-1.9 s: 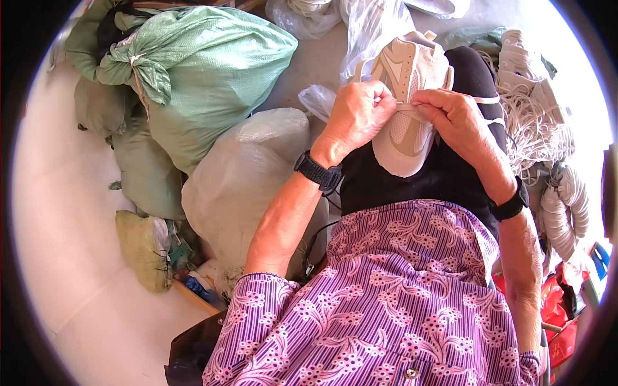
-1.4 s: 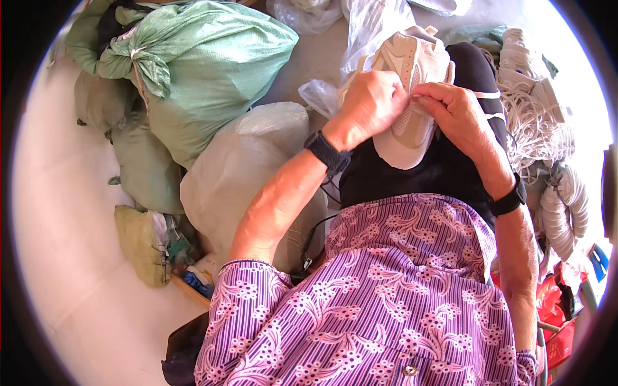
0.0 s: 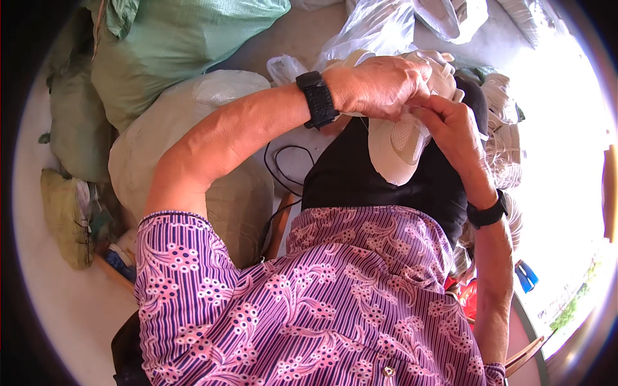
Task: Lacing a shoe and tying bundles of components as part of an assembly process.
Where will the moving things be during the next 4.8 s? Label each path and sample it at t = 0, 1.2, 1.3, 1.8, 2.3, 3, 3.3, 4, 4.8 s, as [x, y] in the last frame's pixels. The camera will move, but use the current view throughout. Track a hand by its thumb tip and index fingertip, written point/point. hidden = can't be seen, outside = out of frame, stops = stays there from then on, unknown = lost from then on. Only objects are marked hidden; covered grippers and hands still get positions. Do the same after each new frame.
beige sneaker: [404, 125] [421, 124] [427, 115] [447, 113] [447, 113] [443, 98] [452, 98] [446, 97] [422, 97]
flat cream shoelace: [410, 110] [416, 102] [436, 97] [462, 113] [461, 110] [449, 100] [459, 96] [485, 92] hidden
left hand: [401, 112]/[412, 103] [409, 111]/[411, 99] [418, 101]/[417, 93] [470, 76]/[464, 88] [473, 94]/[461, 107] [432, 121]/[419, 67] [437, 99]/[440, 77] [436, 124]/[449, 66] outside/[505, 17]
right hand: [417, 109]/[411, 103] [426, 95]/[422, 91] [489, 84]/[484, 80] [490, 85]/[469, 77] [487, 82]/[459, 70] [423, 55]/[441, 49] [467, 74]/[469, 54] [501, 185]/[495, 167] unknown

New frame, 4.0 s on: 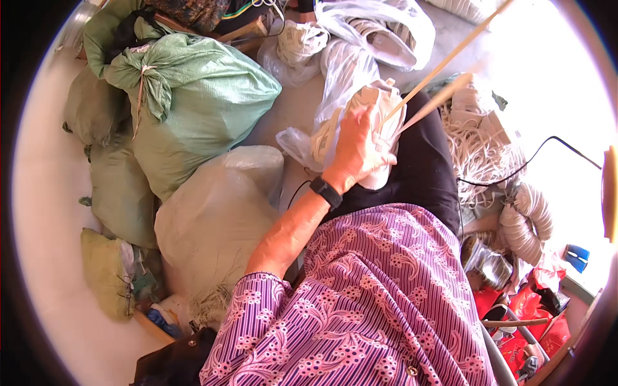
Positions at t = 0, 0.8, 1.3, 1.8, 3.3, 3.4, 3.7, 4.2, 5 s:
beige sneaker: [382, 133] [357, 144] [357, 144] [357, 144] [357, 144] [357, 144] [357, 144] [352, 145] [350, 144]
flat cream shoelace: [401, 114] hidden [505, 52] [364, 145] [350, 127] [350, 127] [346, 125] [346, 140] [348, 142]
left hand: [389, 159]/[377, 106] [373, 32]/[392, 41] [437, 42]/[447, 66] [168, 78]/[170, 80] [335, 114]/[342, 138] [333, 115]/[341, 137] [312, 117]/[324, 132] [342, 129]/[338, 135] [339, 136]/[329, 141]

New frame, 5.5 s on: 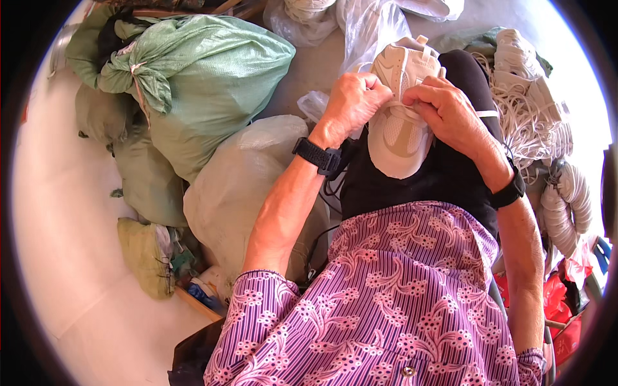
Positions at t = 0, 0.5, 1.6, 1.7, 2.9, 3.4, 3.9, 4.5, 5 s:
beige sneaker: [404, 110] [402, 108] [399, 113] [400, 113] [404, 113] [407, 110] [408, 119] [401, 115] [392, 120]
flat cream shoelace: [400, 104] [401, 103] [399, 106] [399, 104] [397, 98] [430, 111] [422, 107] [417, 103] [412, 104]
left hand: [388, 93]/[377, 103] [393, 91]/[382, 98] [390, 97]/[389, 106] [390, 97]/[389, 107] [396, 98]/[391, 74] [410, 82]/[406, 68] [421, 95]/[415, 98] [415, 97]/[416, 99] [403, 93]/[400, 85]
right hand: [420, 103]/[413, 102] [422, 102]/[412, 100] [407, 92]/[402, 88] [404, 89]/[402, 86] [409, 91]/[411, 88] [472, 73]/[473, 68] [437, 114]/[440, 116] [426, 113]/[423, 93] [418, 113]/[422, 107]

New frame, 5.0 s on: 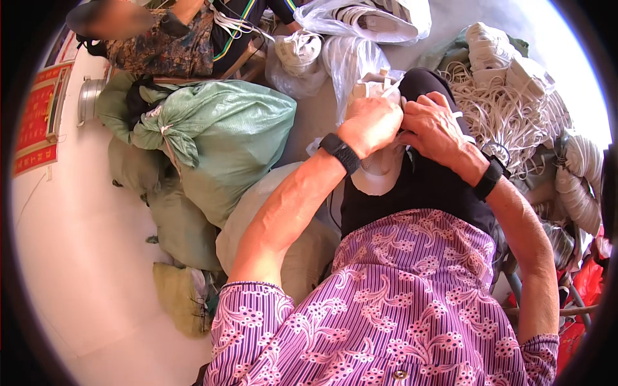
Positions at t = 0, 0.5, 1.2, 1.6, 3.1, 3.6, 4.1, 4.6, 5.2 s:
beige sneaker: [382, 150] [384, 133] [385, 133] [385, 133] [382, 131] [380, 135] [382, 132] [383, 135] [383, 142]
flat cream shoelace: [400, 130] [402, 135] [393, 132] [389, 132] [394, 115] [388, 127] [393, 127] [396, 127] [395, 121]
left hand: [390, 123]/[387, 116] [395, 89]/[385, 79] [370, 65]/[372, 69] [372, 61]/[377, 70] [369, 126]/[366, 116] [371, 124]/[371, 116] [372, 120]/[369, 116] [385, 132]/[384, 121] [389, 126]/[393, 116]
right hand: [406, 137]/[408, 130] [404, 67]/[404, 73] [381, 49]/[372, 61] [367, 50]/[359, 62] unknown

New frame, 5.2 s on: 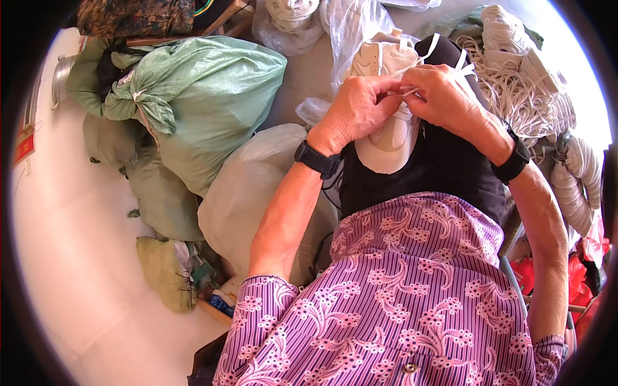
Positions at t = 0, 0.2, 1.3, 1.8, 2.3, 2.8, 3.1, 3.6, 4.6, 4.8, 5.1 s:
flat cream shoelace: [406, 94] [409, 94] [396, 98] [396, 101] [404, 89] [400, 94] [401, 97] [395, 95] [386, 101] [387, 98] [381, 97]
left hand: [398, 98]/[403, 87] [402, 100]/[400, 97] [388, 57]/[379, 48] [425, 75]/[418, 64] [395, 65]/[397, 72] [318, 38]/[337, 43] [225, 11]/[265, 27] [162, 84]/[163, 81] [123, 144]/[127, 142] [193, 99]/[194, 95] [298, 68]/[304, 71]
right hand: [411, 96]/[412, 91] [424, 90]/[423, 81] [423, 70]/[412, 50] [442, 71]/[438, 69] [576, 103]/[564, 81] [578, 154]/[575, 135] [570, 144]/[564, 125] [599, 190]/[600, 179] [429, 110]/[434, 110] [429, 107]/[434, 107] [424, 105]/[426, 103]

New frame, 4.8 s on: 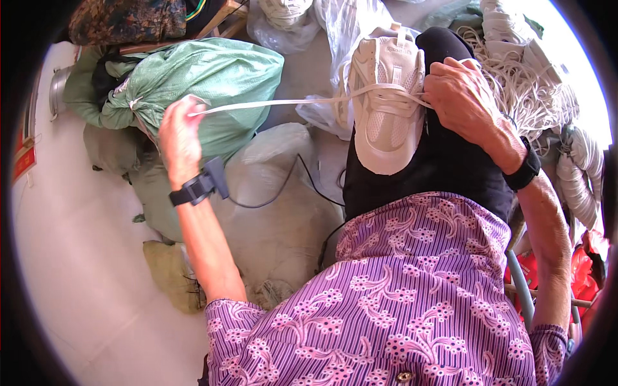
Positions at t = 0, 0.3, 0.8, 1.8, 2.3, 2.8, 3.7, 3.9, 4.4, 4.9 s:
left hand: [183, 103]/[185, 99] [287, 63]/[294, 65] [361, 75]/[370, 78] [367, 83]/[366, 94] [367, 80]/[365, 91] [369, 82]/[373, 93] [219, 65]/[228, 56] [225, 57]/[237, 52] [347, 73]/[346, 71] [327, 63]/[344, 57]
right hand: [432, 96]/[437, 96] [426, 94]/[429, 92] [391, 71]/[380, 60] [399, 85]/[394, 85] [398, 66]/[390, 62] [390, 69]/[381, 64] [442, 51]/[437, 39] [403, 61]/[403, 55] [530, 49]/[527, 38] [405, 60]/[401, 51]

